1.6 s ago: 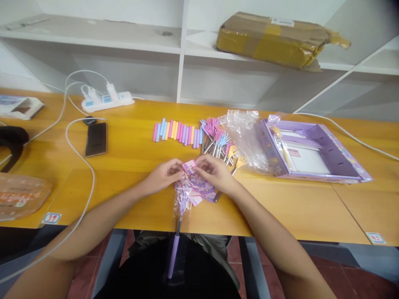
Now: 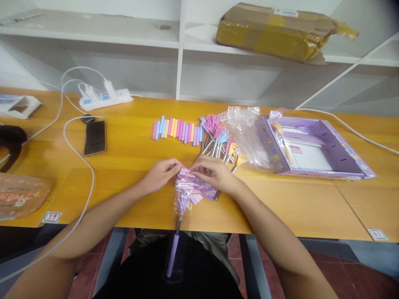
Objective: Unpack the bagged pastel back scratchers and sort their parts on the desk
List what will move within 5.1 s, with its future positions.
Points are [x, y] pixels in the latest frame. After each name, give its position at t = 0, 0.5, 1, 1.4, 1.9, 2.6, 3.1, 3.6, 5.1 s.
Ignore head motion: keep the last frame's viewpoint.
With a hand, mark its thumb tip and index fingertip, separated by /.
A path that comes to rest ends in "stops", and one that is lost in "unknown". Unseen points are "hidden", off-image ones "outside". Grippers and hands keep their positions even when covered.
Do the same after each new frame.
purple back scratcher in clear bag: [179, 223] [178, 220] [178, 220] [178, 220] [178, 220] [179, 222] [178, 222] [177, 223] [283, 138]
left hand: [183, 166]/[183, 172] [182, 164]/[181, 169] [181, 164]/[181, 168] [182, 164]/[181, 169] [179, 162]/[183, 171] [187, 185]/[188, 175] [188, 186]/[188, 175] [186, 188]/[186, 176] [170, 155]/[171, 151]
right hand: [193, 173]/[189, 173] [194, 175]/[187, 174] [193, 177]/[187, 175] [194, 175]/[190, 172] [193, 174]/[191, 175] [190, 182]/[200, 185] [187, 187]/[191, 177] [190, 191]/[190, 180] [287, 144]/[291, 138]

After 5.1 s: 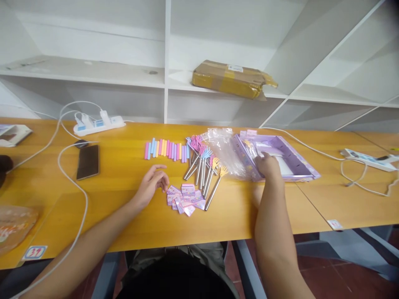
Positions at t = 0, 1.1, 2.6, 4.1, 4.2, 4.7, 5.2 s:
pink handle grip: [147, 150] [147, 150] [138, 158] [172, 170] stops
pink-claw telescopic back scratcher: hidden hidden [207, 171] [208, 161] stops
left hand: [165, 172]/[165, 169] [161, 171]/[162, 170] [140, 168]/[136, 163] [166, 175]/[167, 174] stops
right hand: [258, 157]/[261, 152] [261, 154]/[257, 152] [202, 165]/[203, 154] [220, 147]/[217, 154] [219, 148]/[216, 155] [218, 150]/[215, 155] [221, 150]/[215, 156]

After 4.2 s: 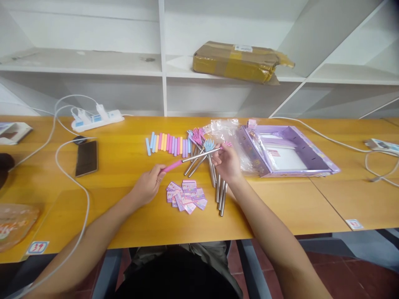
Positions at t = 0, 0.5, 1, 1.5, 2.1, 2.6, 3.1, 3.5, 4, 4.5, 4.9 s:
pink handle grip: [171, 167] [173, 169] [171, 167] [173, 170] [173, 170] [174, 173] [176, 175] [174, 174] [175, 176] [174, 171] [166, 195]
pink-claw telescopic back scratcher: [206, 153] [206, 153] [208, 153] [207, 155] [205, 156] [202, 160] [195, 166] [194, 166] [195, 168] [193, 161] [188, 188]
left hand: [164, 172]/[166, 171] [164, 173]/[167, 171] [164, 172]/[166, 170] [165, 174]/[169, 171] [165, 175]/[170, 171] [167, 177]/[171, 172] [168, 180]/[174, 175] [167, 180]/[174, 174] [168, 181]/[175, 174] [169, 171]/[171, 180] [163, 198]/[163, 201]
right hand: [221, 141]/[217, 149] [220, 144]/[216, 149] [223, 144]/[217, 150] [224, 144]/[217, 150] [221, 145]/[211, 152] [216, 150]/[204, 158] [201, 159]/[191, 166] [202, 161]/[191, 168] [202, 162]/[190, 170] [199, 155]/[198, 137] [209, 185]/[200, 182]

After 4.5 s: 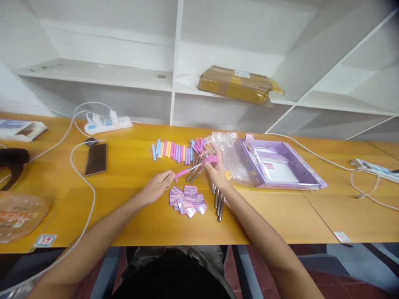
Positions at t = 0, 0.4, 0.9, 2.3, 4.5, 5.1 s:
pink handle grip: [181, 174] [173, 193] [129, 198] [176, 212] [127, 213] [178, 211]
pink-claw telescopic back scratcher: [197, 166] [191, 191] [204, 200] [191, 209] [214, 211] [196, 205]
left hand: [175, 174]/[176, 183] [169, 199]/[168, 201] [134, 199]/[133, 203] [172, 215]/[176, 208] [120, 212]/[124, 215] [169, 218]/[180, 210]
right hand: [203, 161]/[203, 146] [211, 189]/[202, 186] [281, 208]/[267, 203] [214, 213]/[207, 206] unknown

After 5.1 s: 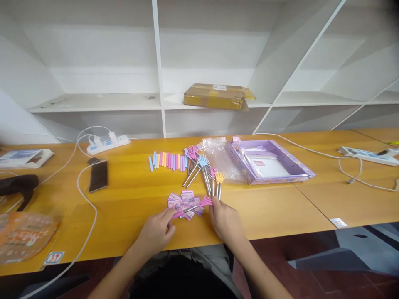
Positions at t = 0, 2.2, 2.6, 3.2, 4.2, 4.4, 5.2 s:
pink handle grip: [177, 214] hidden hidden [173, 178] [165, 176] [176, 184] [180, 185]
pink-claw telescopic back scratcher: [193, 207] [201, 219] [202, 205] [186, 169] [169, 167] [182, 172] [189, 172]
long clear plastic bag: hidden hidden hidden hidden [224, 149] [165, 190] [152, 178]
right hand: [211, 205]/[211, 207] [289, 217]/[284, 213] [280, 200]/[274, 198] [207, 160]/[210, 163] [214, 161]/[210, 156] [180, 198]/[168, 195] [186, 175]/[184, 178]

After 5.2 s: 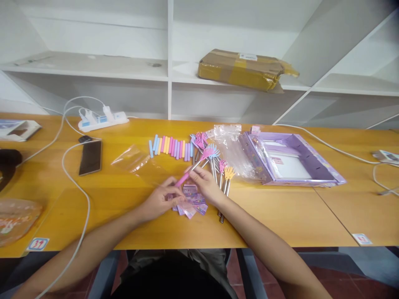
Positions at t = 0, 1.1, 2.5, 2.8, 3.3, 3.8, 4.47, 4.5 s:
pink handle grip: [182, 180] [200, 182] [183, 173] [185, 177] [177, 181] [167, 175] [170, 181] [169, 181]
pink-claw telescopic back scratcher: [195, 166] [185, 177] [161, 167] [163, 169] [155, 171] [148, 166] [157, 169] [157, 169]
long clear plastic bag: [148, 169] [123, 154] [130, 158] [135, 161] [144, 165] [144, 163] [152, 164] [152, 165]
left hand: [184, 196]/[184, 200] [157, 163]/[157, 167] [159, 165]/[160, 167] [161, 167]/[162, 168] [173, 180]/[173, 178] [169, 174]/[170, 176] [180, 188]/[179, 189] [180, 189]/[179, 189]
right hand: [191, 170]/[188, 173] [191, 181]/[189, 185] [191, 179]/[189, 178] [191, 182]/[191, 180] [185, 188]/[184, 182] [185, 197]/[183, 172] [185, 191]/[183, 191] [185, 192]/[183, 192]

